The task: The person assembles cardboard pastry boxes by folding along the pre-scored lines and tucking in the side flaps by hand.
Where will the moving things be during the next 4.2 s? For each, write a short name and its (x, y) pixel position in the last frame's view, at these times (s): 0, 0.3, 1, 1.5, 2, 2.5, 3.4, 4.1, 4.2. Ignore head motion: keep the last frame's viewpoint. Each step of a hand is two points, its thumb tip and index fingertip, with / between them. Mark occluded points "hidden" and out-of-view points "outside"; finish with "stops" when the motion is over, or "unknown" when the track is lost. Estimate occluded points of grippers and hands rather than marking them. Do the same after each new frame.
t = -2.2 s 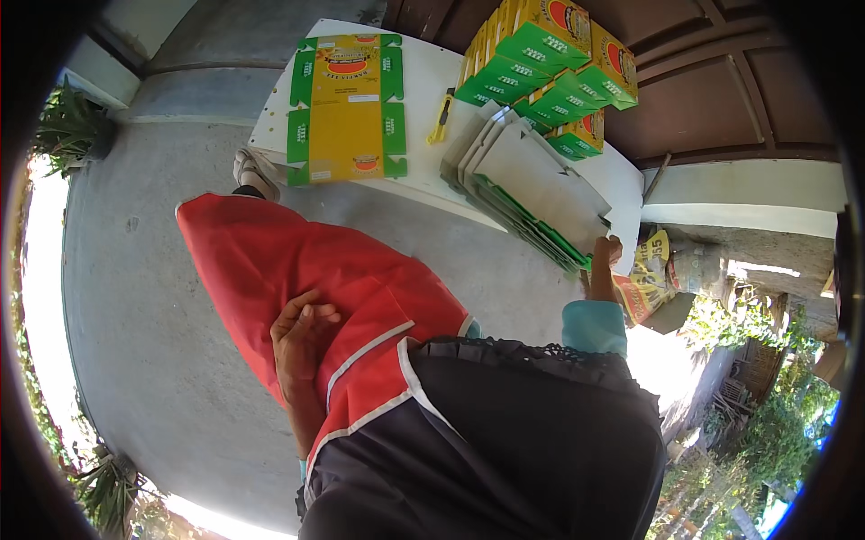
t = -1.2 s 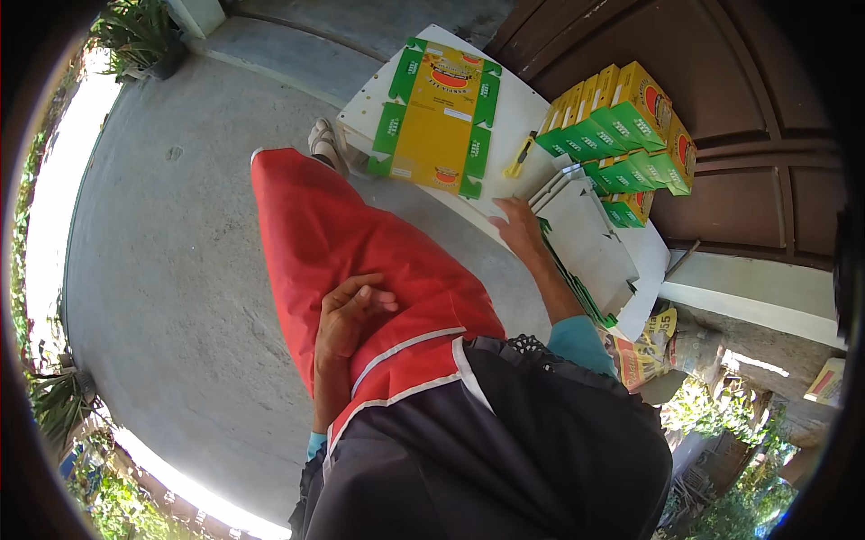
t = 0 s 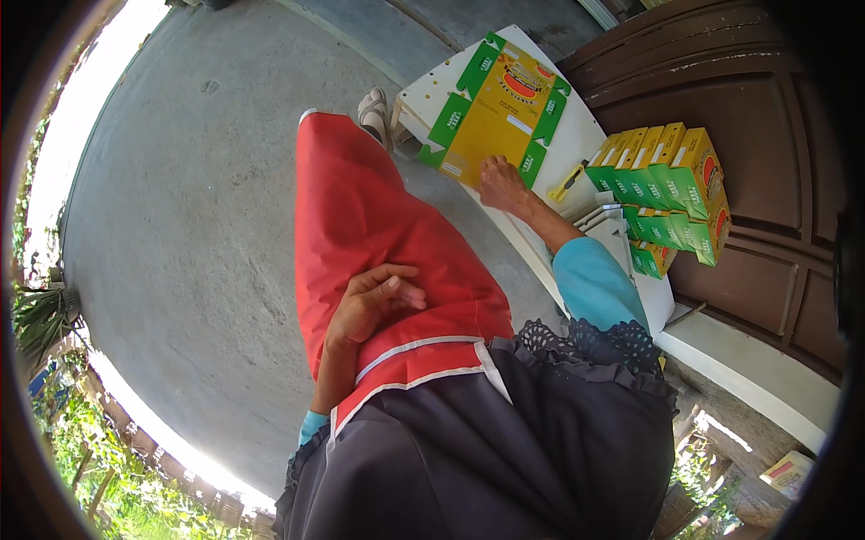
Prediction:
yellow and green cardboard pastry box blank: (497, 113) (499, 114) (495, 113) (496, 113) (497, 113) (499, 113) (594, 48) (331, 233) (332, 233)
right hand: (483, 185)/(488, 171) (485, 185)/(487, 176) (483, 189)/(486, 180) (480, 187)/(485, 181) (482, 187)/(488, 184) (479, 183)/(478, 168) (745, 66)/(725, 28) (310, 112)/(288, 99) (307, 112)/(287, 102)

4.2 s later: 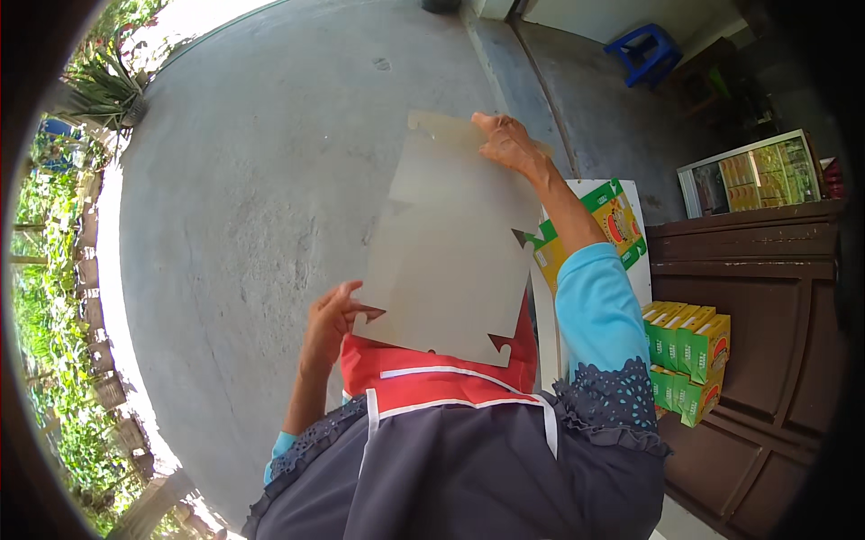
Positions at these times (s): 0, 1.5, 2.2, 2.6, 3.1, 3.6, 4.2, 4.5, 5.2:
yellow and green cardboard pastry box blank: (450, 238) (456, 235) (450, 236) (452, 238) (454, 233) (456, 239) (454, 270) (444, 281) (446, 287)
left hand: (354, 291)/(365, 286) (421, 147)/(426, 141) (452, 132)/(448, 138) (481, 164)/(471, 158) (486, 155)/(483, 154) (474, 160)/(471, 155) (438, 255)/(432, 249) (434, 238)/(429, 229) (438, 230)/(437, 218)
right hand: (488, 143)/(480, 125) (513, 148)/(506, 129) (501, 161)/(501, 160) (497, 177)/(497, 172) (491, 170)/(495, 170) (512, 186)/(529, 185) (502, 248)/(495, 231) (487, 249)/(488, 239) (463, 228)/(474, 231)

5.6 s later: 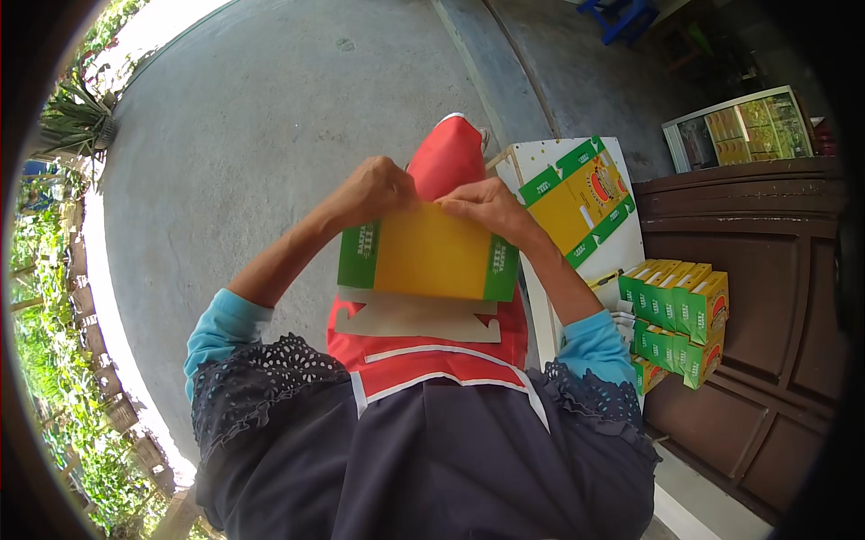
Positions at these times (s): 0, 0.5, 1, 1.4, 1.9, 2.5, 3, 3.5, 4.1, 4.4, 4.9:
yellow and green cardboard pastry box blank: (427, 263) (430, 292) (433, 275) (427, 274) (428, 271) (429, 213) (428, 210) (431, 201) (431, 200) (436, 187) (445, 237)
left hand: (411, 208)/(409, 204) (404, 256)/(406, 238) (416, 216)/(417, 213) (403, 218)/(407, 212) (350, 256)/(359, 199) (368, 218)/(371, 209) (365, 253)/(368, 251) (374, 260)/(388, 253) (368, 243)/(381, 247) (366, 232)/(377, 236) (384, 190)/(374, 188)
right hand: (443, 209)/(443, 213) (443, 259)/(441, 245) (448, 225)/(453, 220) (479, 226)/(478, 223) (505, 244)/(493, 216) (499, 202)/(493, 205) (430, 312)/(424, 288) (405, 285)/(410, 275) (409, 283)/(418, 245) (408, 270)/(422, 233) (369, 278)/(370, 263)

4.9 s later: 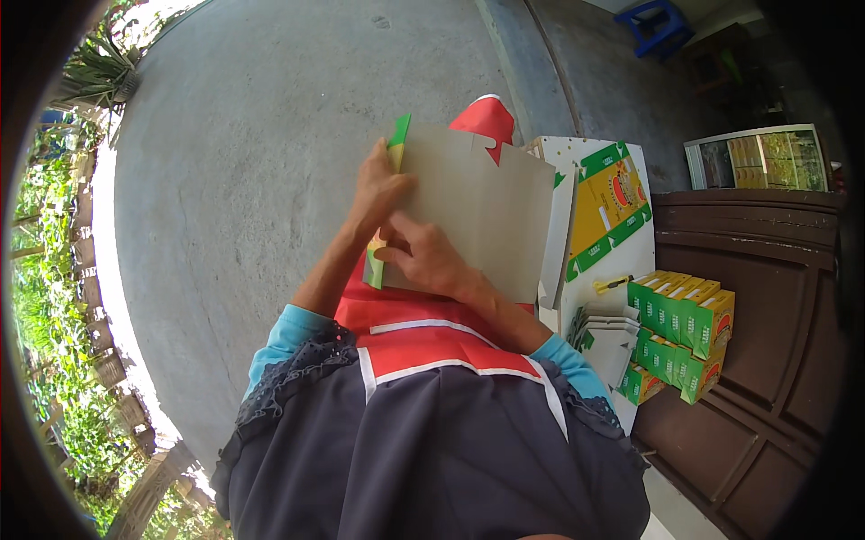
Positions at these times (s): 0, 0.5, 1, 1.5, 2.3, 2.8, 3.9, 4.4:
yellow and green cardboard pastry box blank: (469, 213) (468, 222) (480, 232) (482, 239) (479, 237) (474, 243) (440, 222) (430, 241)
left hand: (413, 158)/(402, 156) (410, 176)/(415, 179) (422, 167)/(416, 170) (430, 170)/(429, 169) (413, 171)/(418, 162) (390, 174)/(403, 179) (346, 157)/(345, 175) (451, 163)/(446, 164)
right hand: (387, 244)/(390, 229) (460, 174)/(448, 148) (452, 209)/(446, 201) (429, 158)/(434, 146) (428, 150)/(442, 155) (427, 183)/(409, 169) (472, 170)/(469, 143) (446, 184)/(450, 183)

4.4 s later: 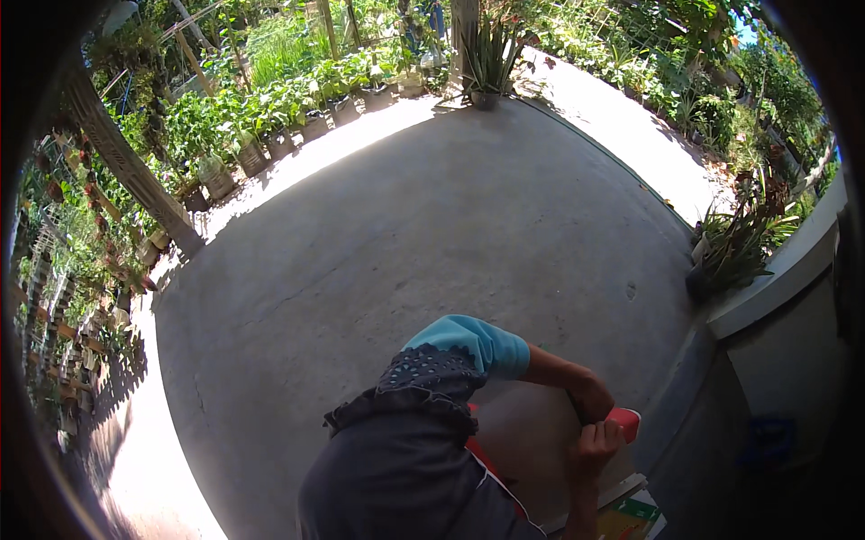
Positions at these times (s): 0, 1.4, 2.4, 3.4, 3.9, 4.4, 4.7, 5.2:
yellow and green cardboard pastry box blank: (530, 445) (543, 452) (551, 455) (550, 430) (540, 442) (537, 447) (536, 446) (619, 376)
left hand: (588, 426)/(584, 423) (612, 446)/(603, 438) (598, 478)/(604, 472) (598, 423)/(597, 423) (607, 479)/(597, 476) (590, 480)/(589, 477) (592, 479)/(591, 476) (688, 297)/(681, 295)
right hand: (582, 433)/(585, 435) (610, 466)/(622, 446) (621, 464)/(626, 456) (631, 466)/(655, 460) (603, 488)/(607, 486) (604, 492)/(593, 492) (607, 485)/(597, 483) (602, 423)/(617, 407)

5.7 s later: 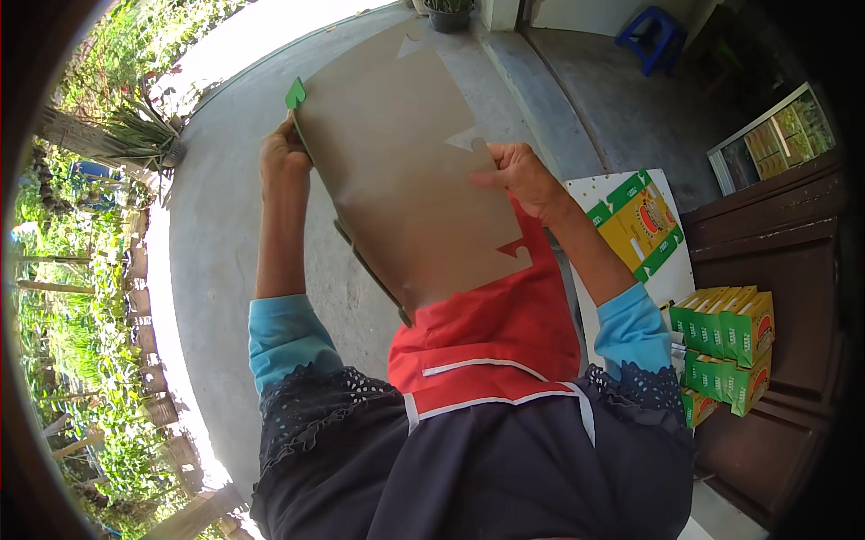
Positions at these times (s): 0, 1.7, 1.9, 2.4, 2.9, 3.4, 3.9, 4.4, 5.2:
yellow and green cardboard pastry box blank: (409, 175) (493, 289) (506, 284) (511, 298) (515, 301) (521, 304) (519, 305) (519, 300) (527, 303)
left hand: (288, 118)/(297, 112) (427, 294)/(430, 291) (448, 295)/(455, 293) (440, 254)/(447, 262) (460, 266)/(458, 263) (462, 269)/(464, 267) (466, 271)/(464, 267) (441, 268)/(449, 258) (459, 264)/(462, 269)
right hand: (472, 175)/(462, 165) (510, 274)/(504, 261) (493, 227)/(487, 209) (483, 272)/(477, 264) (476, 238)/(471, 219) (491, 243)/(496, 236) (467, 245)/(474, 233) (463, 258)/(458, 255) (467, 271)/(467, 265)

